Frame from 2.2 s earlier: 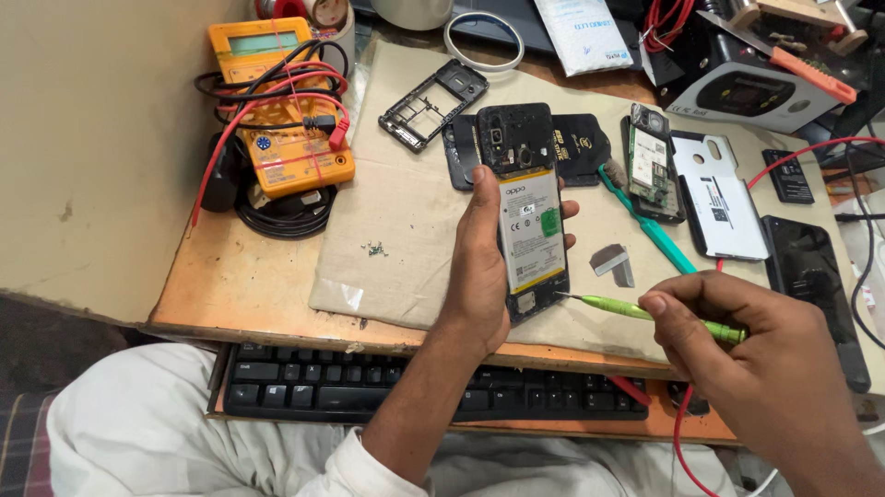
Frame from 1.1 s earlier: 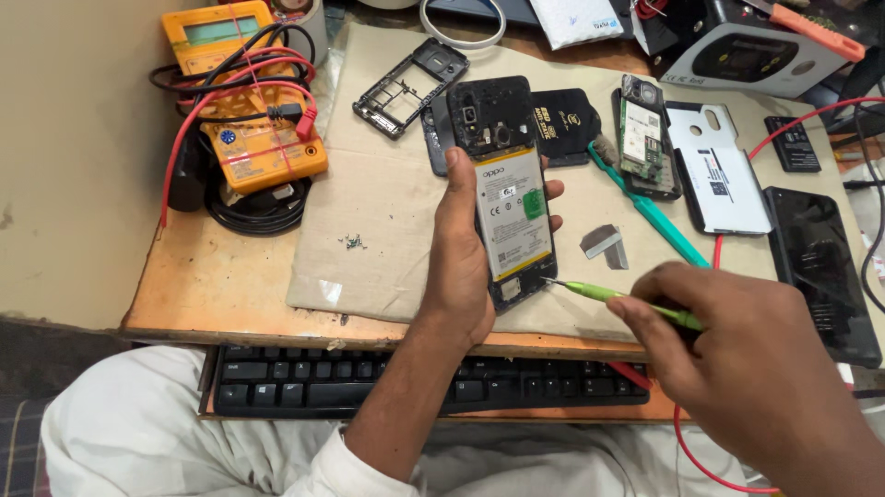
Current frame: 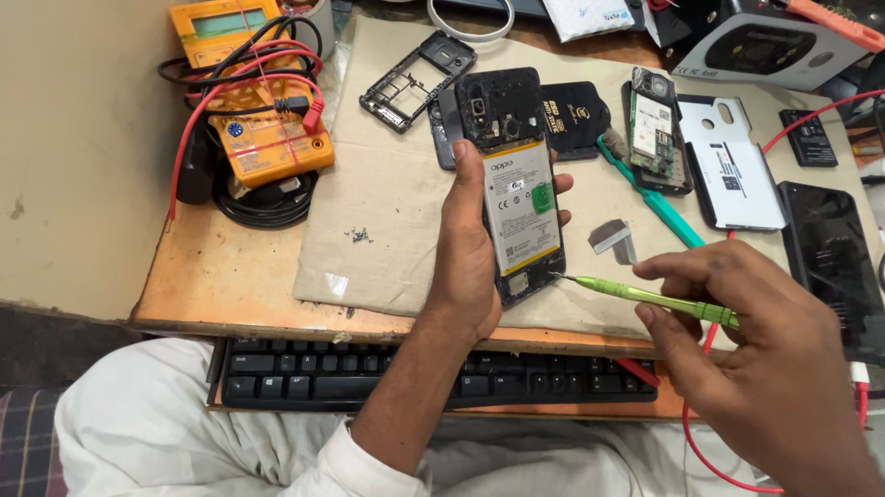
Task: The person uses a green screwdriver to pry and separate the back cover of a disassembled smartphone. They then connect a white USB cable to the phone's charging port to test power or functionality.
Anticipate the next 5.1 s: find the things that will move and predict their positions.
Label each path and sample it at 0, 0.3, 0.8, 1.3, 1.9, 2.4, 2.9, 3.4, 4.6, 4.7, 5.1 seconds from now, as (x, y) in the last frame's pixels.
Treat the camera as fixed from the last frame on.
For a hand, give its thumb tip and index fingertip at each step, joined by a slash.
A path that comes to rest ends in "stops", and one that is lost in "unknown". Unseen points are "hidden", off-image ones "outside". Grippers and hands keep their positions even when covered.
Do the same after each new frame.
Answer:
black Oppo smartphone with exposed battery: (516, 188) (515, 188) (502, 191) (501, 194) (502, 194) (502, 196) (502, 197) (535, 147) hidden hidden hidden
lime green screwdriver: (644, 298) (661, 297) (594, 331) (579, 329) (580, 331) (583, 328) (598, 330) (621, 315) outside outside outside
left hand: (455, 150)/(538, 146) (455, 147)/(541, 146) (428, 151)/(523, 145) (430, 143)/(539, 148) (430, 148)/(528, 144) (431, 148)/(535, 150) (428, 150)/(532, 150) (462, 101)/(570, 94) unknown
right hand: (649, 315)/(652, 278) (677, 304)/(674, 282) (599, 347)/(598, 322) (586, 344)/(595, 319) (578, 343)/(592, 319) (585, 341)/(602, 316) (581, 342)/(600, 311) (623, 340)/(646, 308) (863, 102)/(873, 61) outside outside

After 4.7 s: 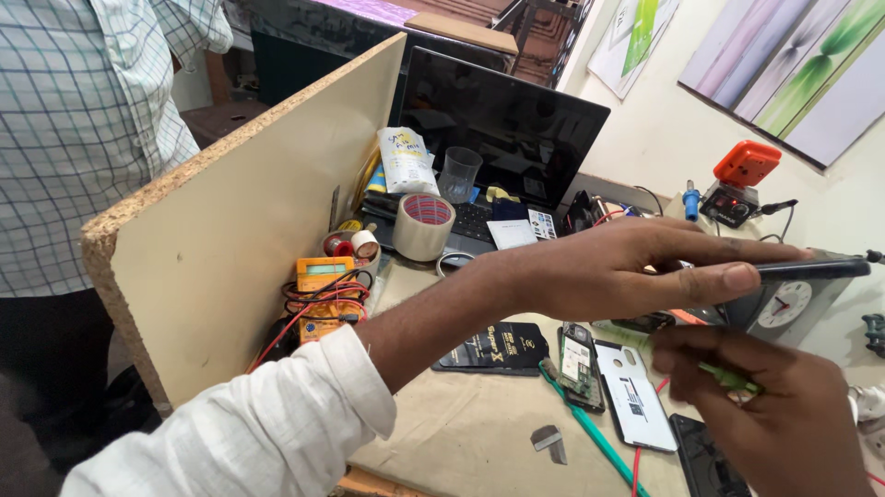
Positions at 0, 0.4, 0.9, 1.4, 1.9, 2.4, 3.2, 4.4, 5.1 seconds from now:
black Oppo smartphone with exposed battery: (761, 272) (735, 268) (493, 366) (482, 388) stops
lime green screwdriver: (712, 370) (683, 355) (560, 448) (513, 433) (507, 429) (499, 425) (488, 412) stops
left hand: (734, 283)/(796, 259) (708, 273)/(764, 252) (445, 319)/(520, 332) (447, 351)/(503, 366) stops
right hand: (683, 359)/(684, 336) (669, 355)/(673, 334) (617, 477)/(628, 466) (556, 484)/(567, 475) (548, 485)/(562, 475) (550, 485)/(564, 479) (570, 474)/(574, 456) (567, 475)/(564, 441) (571, 478)/(576, 432)

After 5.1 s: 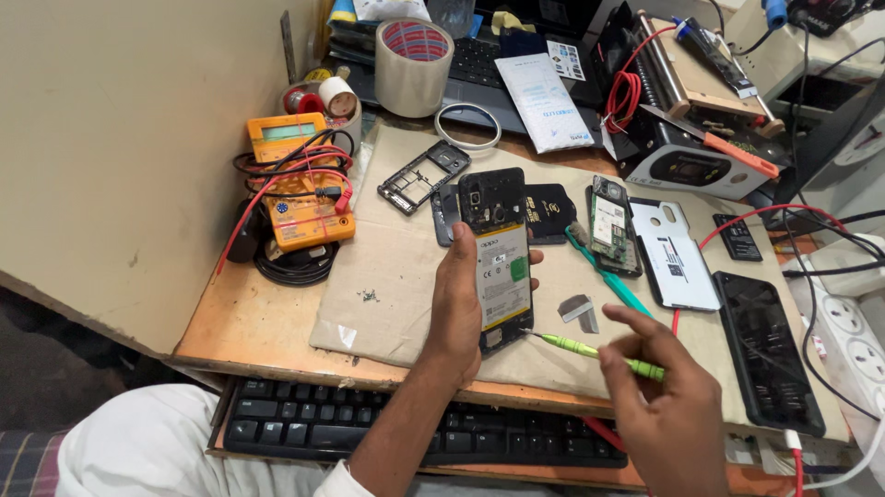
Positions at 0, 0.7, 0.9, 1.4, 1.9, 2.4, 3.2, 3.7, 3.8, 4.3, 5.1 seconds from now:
black Oppo smartphone with exposed battery: (499, 262) (475, 261) (468, 259) (465, 260) (486, 274) (479, 284) (536, 307) stops
lime green screwdriver: (597, 353) (584, 263) stops
thin rectangular metal pry blade: (588, 320) (588, 320) (588, 320) (590, 320) (589, 316) (658, 278) (583, 247) (553, 244) (554, 245) (549, 260) (552, 330)
left hand: (457, 227)/(520, 232) (423, 230)/(488, 212) (414, 230)/(475, 209) (418, 235)/(466, 209) (455, 242)/(454, 199) (458, 231)/(488, 216) (527, 223)/(537, 232) (513, 231)/(531, 232) (514, 231)/(530, 231) (512, 232)/(530, 232) (511, 230)/(523, 239)
right hand: (604, 348)/(610, 300) (605, 293)/(619, 290) (574, 321)/(595, 316) (586, 323)/(598, 319) (588, 322)/(598, 324) (648, 294)/(665, 276) (569, 260)/(578, 228) (556, 260)/(558, 236) (556, 264)/(557, 238) (559, 276)/(557, 249) (563, 348)/(553, 317)

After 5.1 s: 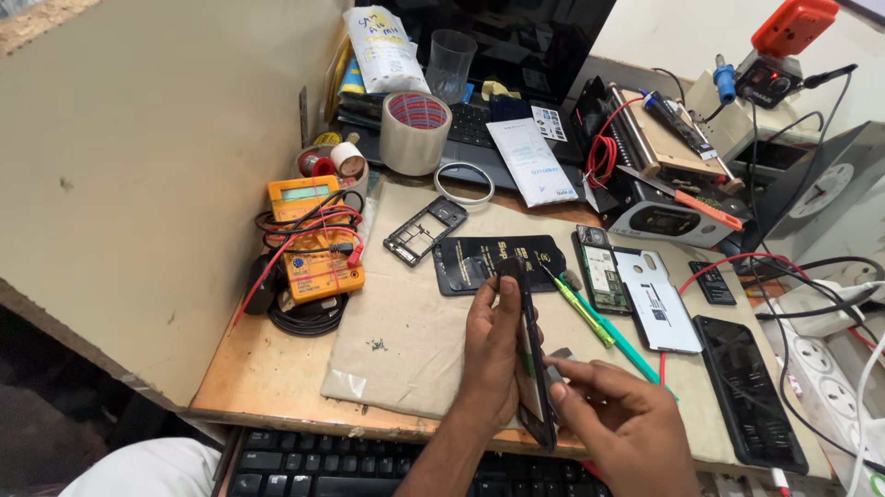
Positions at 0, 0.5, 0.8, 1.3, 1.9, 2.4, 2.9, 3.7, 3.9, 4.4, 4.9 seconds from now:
black Oppo smartphone with exposed battery: (531, 356) (528, 352) (530, 350) (534, 342) (512, 327) (514, 328) (510, 326) (509, 322) (510, 320) (529, 321) (520, 324)
thin rectangular metal pry blade: (552, 376) (560, 429) (563, 425) (570, 423) (540, 410) (536, 408) (530, 410) (527, 407) (530, 412) (554, 395) (575, 382)
left hand: (508, 281)/(518, 288) (505, 275)/(521, 290) (511, 276)/(523, 279) (513, 268)/(518, 274) (488, 258)/(510, 285) (487, 257)/(512, 284) (489, 254)/(517, 285) (492, 249)/(518, 287) (491, 251)/(514, 288) (493, 252)/(534, 271) (489, 252)/(520, 282)
right hand: (560, 392)/(549, 361) (562, 440)/(555, 420) (569, 431)/(561, 414) (576, 431)/(574, 416) (545, 424)/(548, 405) (542, 420)/(542, 405) (540, 421)/(541, 410) (533, 431)/(531, 407) (533, 427)/(535, 408) (562, 419)/(559, 404) (584, 395)/(582, 373)

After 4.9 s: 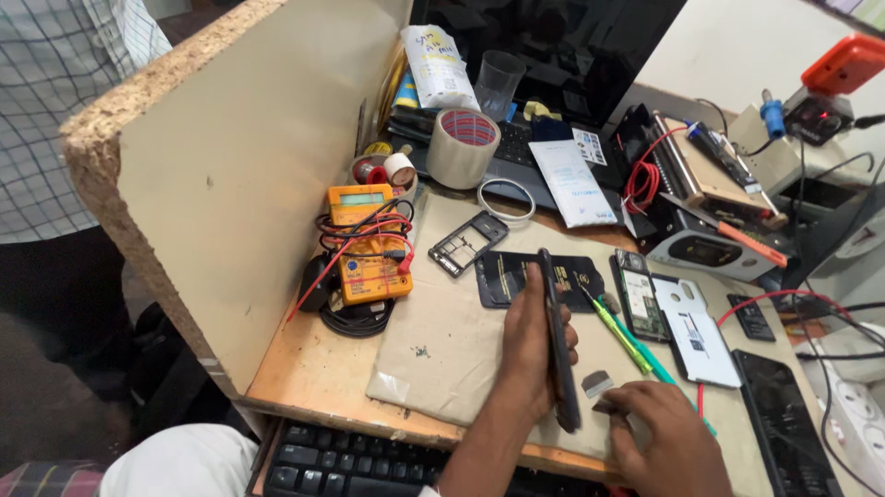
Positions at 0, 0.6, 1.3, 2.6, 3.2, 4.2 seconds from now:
black Oppo smartphone with exposed battery: (557, 342) (570, 329) (570, 327) (573, 327) (572, 331) (617, 348)
left hand: (531, 269)/(558, 301) (556, 267)/(543, 277) (560, 265)/(544, 277) (565, 266)/(546, 277) (554, 269)/(547, 280) (542, 390)/(526, 381)
right hand: (615, 420)/(614, 397) (591, 327)/(606, 292) (609, 314)/(607, 303) (611, 319)/(618, 319) (608, 321)/(604, 318) (647, 370)/(662, 344)

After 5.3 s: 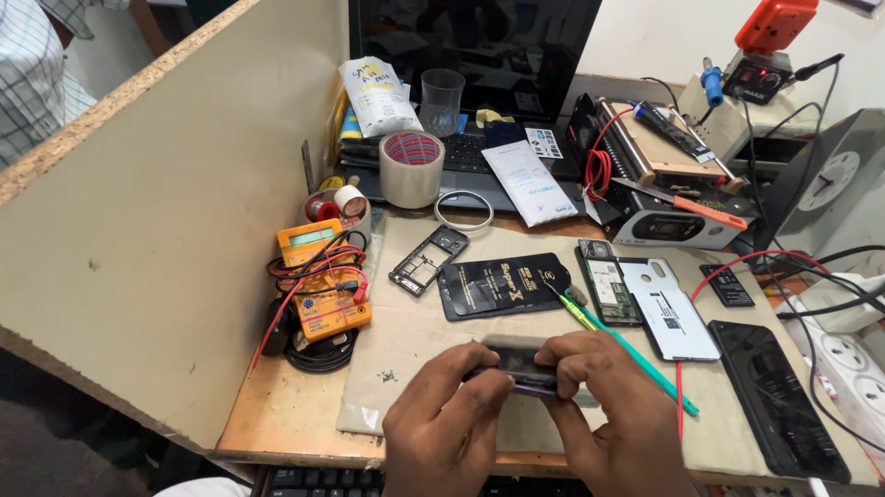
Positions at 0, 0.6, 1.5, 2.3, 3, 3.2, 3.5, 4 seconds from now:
black Oppo smartphone with exposed battery: (526, 370) (484, 339) (511, 331) (531, 336) (532, 327) (534, 331) (534, 335) (532, 327)
left hand: (505, 391)/(499, 375) (447, 362)/(428, 350) (511, 347)/(507, 320) (513, 346)/(507, 316) (513, 333)/(504, 308) (511, 341)/(505, 313) (512, 346)/(508, 316) (515, 334)/(505, 309)
right hand: (541, 392)/(565, 383) (519, 342)/(523, 316) (546, 345)/(541, 323) (556, 339)/(568, 315) (572, 340)/(579, 302) (574, 340)/(581, 306) (574, 340)/(589, 316) (574, 332)/(591, 309)

